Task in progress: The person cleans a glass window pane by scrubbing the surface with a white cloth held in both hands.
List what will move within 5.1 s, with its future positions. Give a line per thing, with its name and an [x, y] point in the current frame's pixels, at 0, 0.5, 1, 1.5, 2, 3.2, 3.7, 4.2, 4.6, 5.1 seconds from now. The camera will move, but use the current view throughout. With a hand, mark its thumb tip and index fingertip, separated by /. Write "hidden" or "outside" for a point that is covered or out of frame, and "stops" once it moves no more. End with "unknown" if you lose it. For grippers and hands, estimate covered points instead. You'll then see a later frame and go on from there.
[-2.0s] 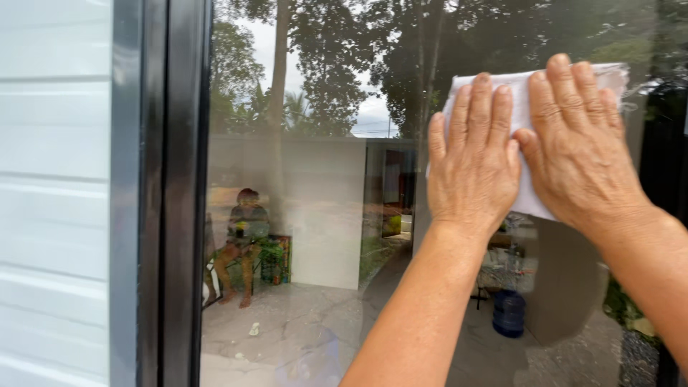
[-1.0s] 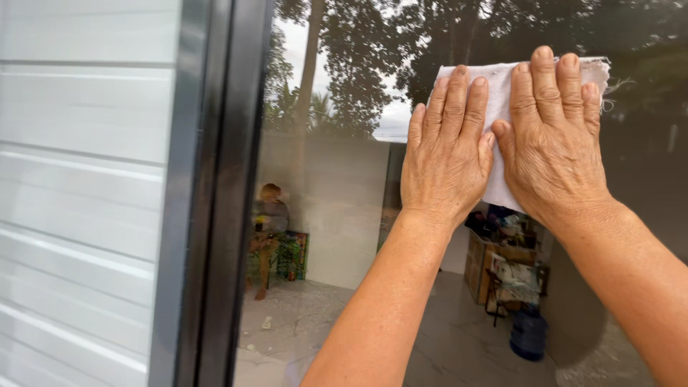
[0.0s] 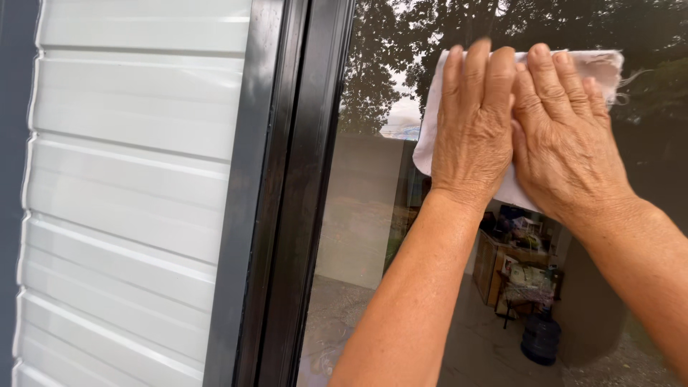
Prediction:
white cloth: [516, 124] [474, 119] [471, 117] [418, 105] [427, 105] [412, 157] [459, 152] [540, 167] [604, 180] outside
left hand: [497, 97]/[512, 57] [461, 104]/[476, 73] [462, 115]/[452, 67] [409, 107]/[396, 56] [420, 112]/[408, 56] [406, 169]/[394, 115] [457, 168]/[443, 107] [536, 185]/[528, 117] [597, 201]/[594, 129] outside
right hand: [516, 125]/[520, 61] [477, 117]/[478, 59] [466, 117]/[474, 59] [412, 95]/[419, 40] [427, 96]/[432, 46] [412, 153]/[418, 107] [461, 150]/[469, 100] [543, 164]/[556, 113] [607, 177]/[625, 125] outside

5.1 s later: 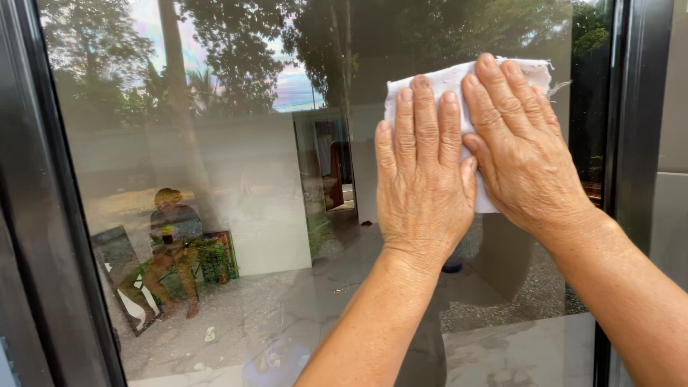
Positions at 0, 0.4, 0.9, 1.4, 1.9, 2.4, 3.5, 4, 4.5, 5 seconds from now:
white cloth: [469, 135] [535, 133] [542, 158] [548, 206] [553, 206] [543, 208] [430, 244] [353, 264] [344, 267] [308, 274]
left hand: [473, 156]/[448, 94] [533, 153]/[518, 91] [537, 183]/[529, 126] [537, 234]/[529, 179] [554, 168]/[577, 173] [607, 245]/[583, 167] [418, 248]/[403, 197] [350, 268]/[318, 213] [340, 278]/[309, 215] [295, 288]/[286, 220]
right hand: [467, 133]/[467, 80] [538, 127]/[542, 76] [544, 158]/[551, 106] [549, 204]/[552, 155] [544, 199]/[547, 158] [533, 206]/[547, 155] [426, 246]/[430, 191] [347, 271]/[348, 210] [349, 266]/[345, 209] [319, 265]/[277, 236]

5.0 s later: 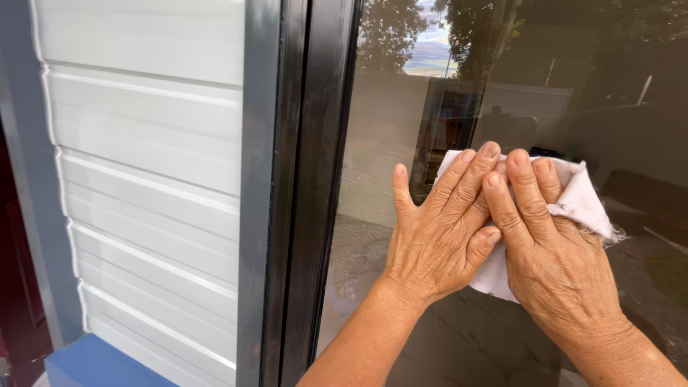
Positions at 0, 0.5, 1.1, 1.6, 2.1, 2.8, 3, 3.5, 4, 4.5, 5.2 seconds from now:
white cloth: [514, 223] [510, 217] [508, 220] [428, 195] [400, 190] [416, 191] [416, 193] [413, 190] [415, 221] [439, 235] [478, 241]
left hand: [502, 229]/[506, 165] [583, 259]/[581, 179] [539, 241]/[501, 156] [441, 207]/[417, 136] [402, 197]/[387, 133] [412, 186]/[397, 135] [406, 192]/[392, 144] [404, 198]/[393, 147] [412, 232]/[397, 180] [446, 243]/[432, 190] [472, 253]/[463, 199]
right hand: [522, 218]/[494, 176] [508, 222]/[509, 169] [500, 218]/[499, 156] [429, 192]/[421, 135] [398, 179]/[397, 130] [424, 178]/[437, 126] [425, 177]/[436, 126] [425, 176]/[434, 129] [427, 213]/[437, 170] [461, 225]/[457, 204] [488, 259]/[519, 208]

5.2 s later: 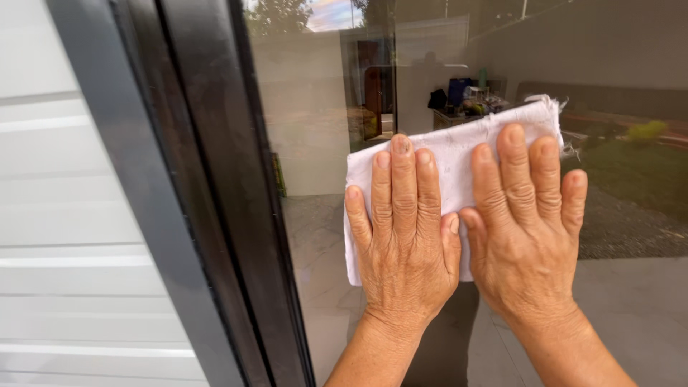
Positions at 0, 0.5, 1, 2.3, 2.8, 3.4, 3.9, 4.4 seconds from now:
white cloth: [454, 198] [580, 201] [665, 196] outside outside outside outside outside
left hand: [452, 213]/[426, 155] [583, 211]/[565, 153] [676, 214]/[666, 151] outside outside outside outside outside
right hand: [469, 214]/[486, 148] [595, 214]/[614, 156] outside outside outside outside outside outside

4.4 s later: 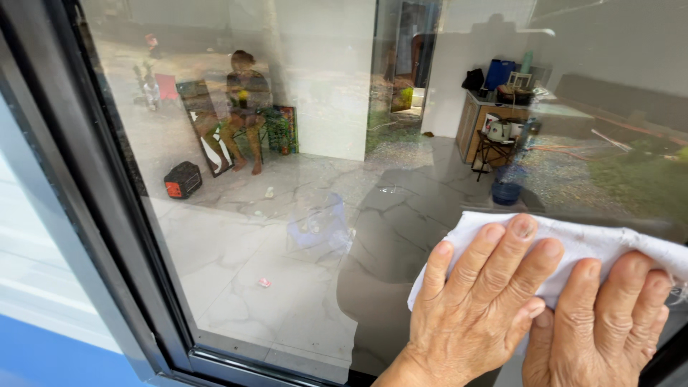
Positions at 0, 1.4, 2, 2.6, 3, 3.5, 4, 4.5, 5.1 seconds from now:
white cloth: [543, 282] [364, 260] [268, 250] [262, 291] [254, 300] [279, 309] [360, 331] [470, 371] [531, 386]
left hand: [539, 304]/[551, 248] [366, 281]/[372, 231] [250, 265]/[248, 222] [253, 305]/[241, 269] [256, 325]/[244, 290] [273, 333]/[256, 296] [342, 357]/[335, 322] outside/[451, 358] outside/[516, 368]

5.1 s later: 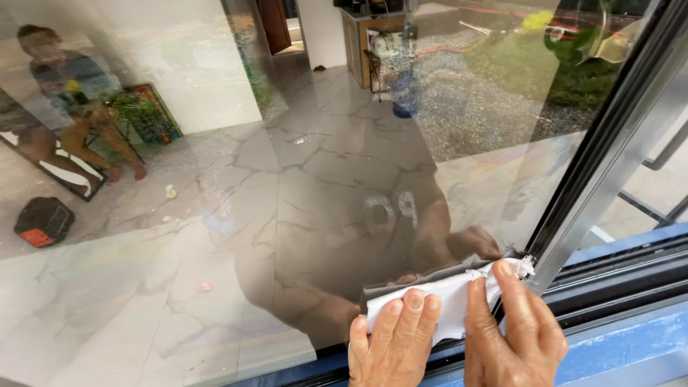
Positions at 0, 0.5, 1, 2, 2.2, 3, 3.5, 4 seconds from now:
white cloth: [449, 307] [451, 305] [454, 315] [466, 318] [470, 311] [467, 309] [408, 319] [325, 352]
left hand: [433, 311]/[432, 298] [439, 313]/[435, 302] [438, 321]/[438, 310] [445, 338]/[446, 323] [453, 335]/[451, 322] [446, 335]/[446, 322] [389, 351]/[382, 333] [308, 384]/[291, 371]
right hand: [476, 304]/[475, 280] [465, 310]/[475, 300] [479, 313]/[474, 292] [461, 328]/[494, 298] [459, 326]/[497, 297] [454, 331]/[491, 292] [402, 340]/[428, 306] [326, 370]/[355, 332]

